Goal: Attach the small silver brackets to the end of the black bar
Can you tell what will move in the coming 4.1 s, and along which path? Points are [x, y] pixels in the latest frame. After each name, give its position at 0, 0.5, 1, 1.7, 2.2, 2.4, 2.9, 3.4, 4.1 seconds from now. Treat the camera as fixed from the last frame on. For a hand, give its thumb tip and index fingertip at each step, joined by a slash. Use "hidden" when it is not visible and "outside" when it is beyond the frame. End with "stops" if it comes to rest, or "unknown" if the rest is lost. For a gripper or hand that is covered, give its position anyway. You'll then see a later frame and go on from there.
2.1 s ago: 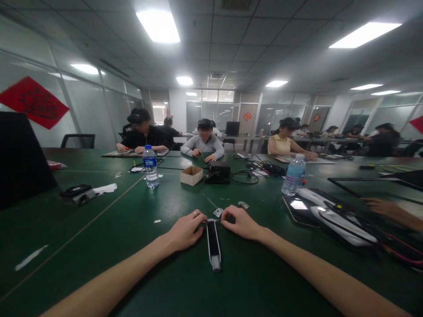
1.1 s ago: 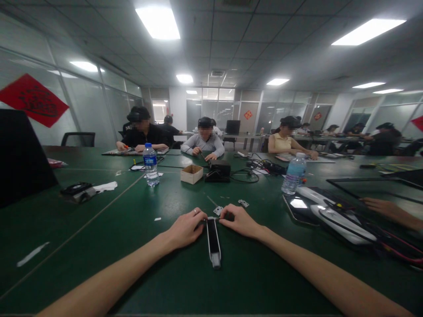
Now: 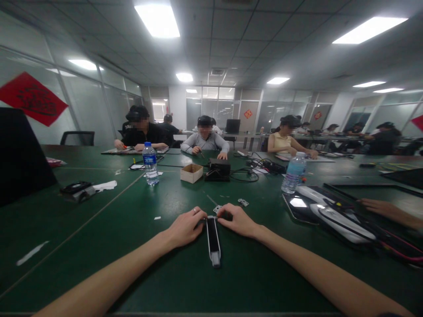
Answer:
right hand: [219, 220]/[218, 218] [218, 221]/[217, 218] [218, 220]/[218, 218] [218, 220]/[217, 219] [220, 220]/[218, 215] [228, 209]/[226, 206] [237, 205]/[233, 203] [237, 206]/[233, 206] [239, 210]/[239, 212]

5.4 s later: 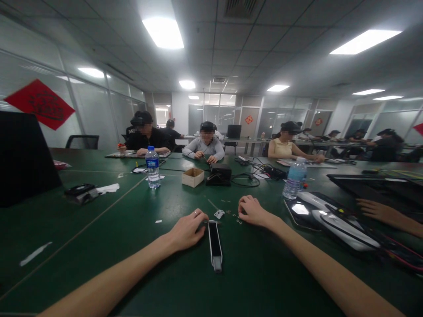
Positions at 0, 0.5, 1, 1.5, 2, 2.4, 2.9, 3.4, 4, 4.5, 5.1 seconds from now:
left hand: [203, 228]/[208, 222] [202, 226]/[208, 219] [204, 224]/[210, 218] [210, 228]/[210, 229] [202, 226]/[206, 222] [201, 226]/[204, 224] [204, 226]/[207, 223] [203, 226]/[205, 220] [204, 225]/[206, 224] [206, 226]/[208, 220] [214, 237]/[213, 236]
right hand: [239, 214]/[240, 214] [241, 218]/[243, 218] [239, 216]/[242, 218] [215, 227]/[213, 227] [219, 222]/[218, 221] [222, 225]/[220, 224] [219, 226]/[218, 225] [240, 208]/[238, 206] [240, 218]/[240, 218] [232, 219]/[231, 219] [218, 231]/[217, 234]

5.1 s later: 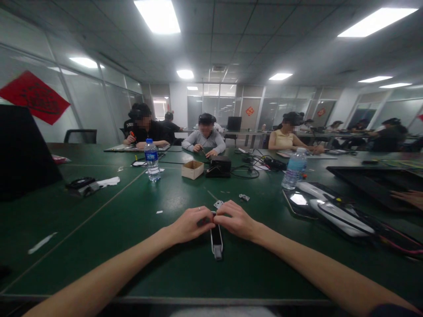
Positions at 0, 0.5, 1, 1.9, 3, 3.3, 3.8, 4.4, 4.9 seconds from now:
left hand: [213, 226]/[212, 225] [208, 222]/[210, 217] [203, 216]/[204, 215] [205, 218]/[207, 213] [204, 216]/[207, 214] [204, 216]/[206, 214] [204, 216]/[207, 214] [204, 216]/[207, 215] [204, 213]/[206, 209]
right hand: [217, 221]/[216, 223] [216, 217]/[216, 216] [222, 216]/[222, 215] [224, 207]/[224, 207] [232, 203]/[229, 204] [234, 203]/[234, 205] [240, 203]/[240, 204] [236, 207]/[235, 205] [238, 206]/[237, 207]

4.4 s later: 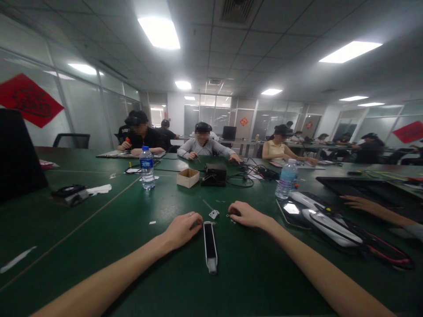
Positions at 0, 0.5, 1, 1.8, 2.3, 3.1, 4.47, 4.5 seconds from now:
left hand: [200, 227]/[202, 225] [199, 224]/[201, 220] [205, 229]/[209, 227] [195, 223]/[198, 225] [196, 224]/[200, 225] [200, 226]/[202, 226] [209, 232]/[208, 230] [209, 232]/[208, 230]
right hand: [232, 217]/[230, 215] [234, 216]/[233, 217] [213, 231]/[211, 232] [223, 225]/[218, 226] [221, 227]/[217, 228] [220, 226]/[217, 227] [211, 228]/[210, 229] [211, 228]/[211, 229]

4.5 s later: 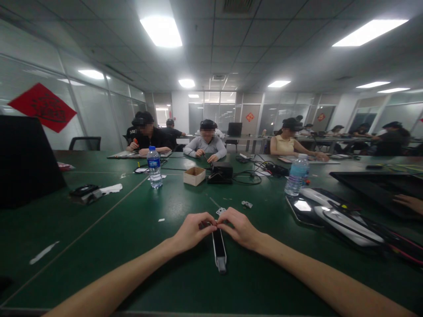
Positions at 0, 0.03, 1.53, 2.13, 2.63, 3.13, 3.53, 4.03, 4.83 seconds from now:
left hand: [216, 229]/[216, 227] [216, 229]/[216, 227] [206, 230]/[209, 226] [203, 227]/[205, 224] [206, 226]/[208, 224] [208, 225]/[210, 220] [211, 224]/[213, 221] [213, 229]/[216, 225] [204, 224]/[207, 222]
right hand: [218, 225]/[218, 226] [219, 225]/[218, 225] [221, 224]/[220, 225] [227, 226]/[224, 225] [225, 224]/[223, 224] [227, 222]/[225, 222] [223, 221]/[219, 221] [217, 224]/[216, 222] [225, 222]/[224, 224]

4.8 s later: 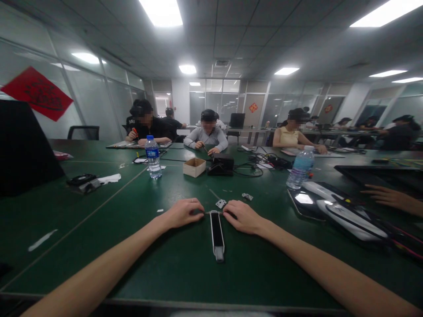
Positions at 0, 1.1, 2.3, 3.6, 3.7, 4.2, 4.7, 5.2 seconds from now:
small square silver bracket: [221, 203] [221, 203] [221, 203] [221, 203] [221, 203] [222, 204] [211, 214] [198, 213]
left hand: [202, 215]/[205, 214] [203, 216]/[205, 214] [206, 216]/[207, 213] [209, 216]/[209, 214] [209, 216]/[209, 213] [206, 217]/[208, 209] [212, 211]/[212, 205] [201, 207]/[201, 206]
right hand: [224, 214]/[223, 215] [224, 214]/[223, 216] [224, 214]/[223, 217] [224, 214]/[222, 216] [225, 210]/[224, 212] [227, 204]/[224, 204] [219, 217]/[213, 219] [224, 212]/[225, 214]

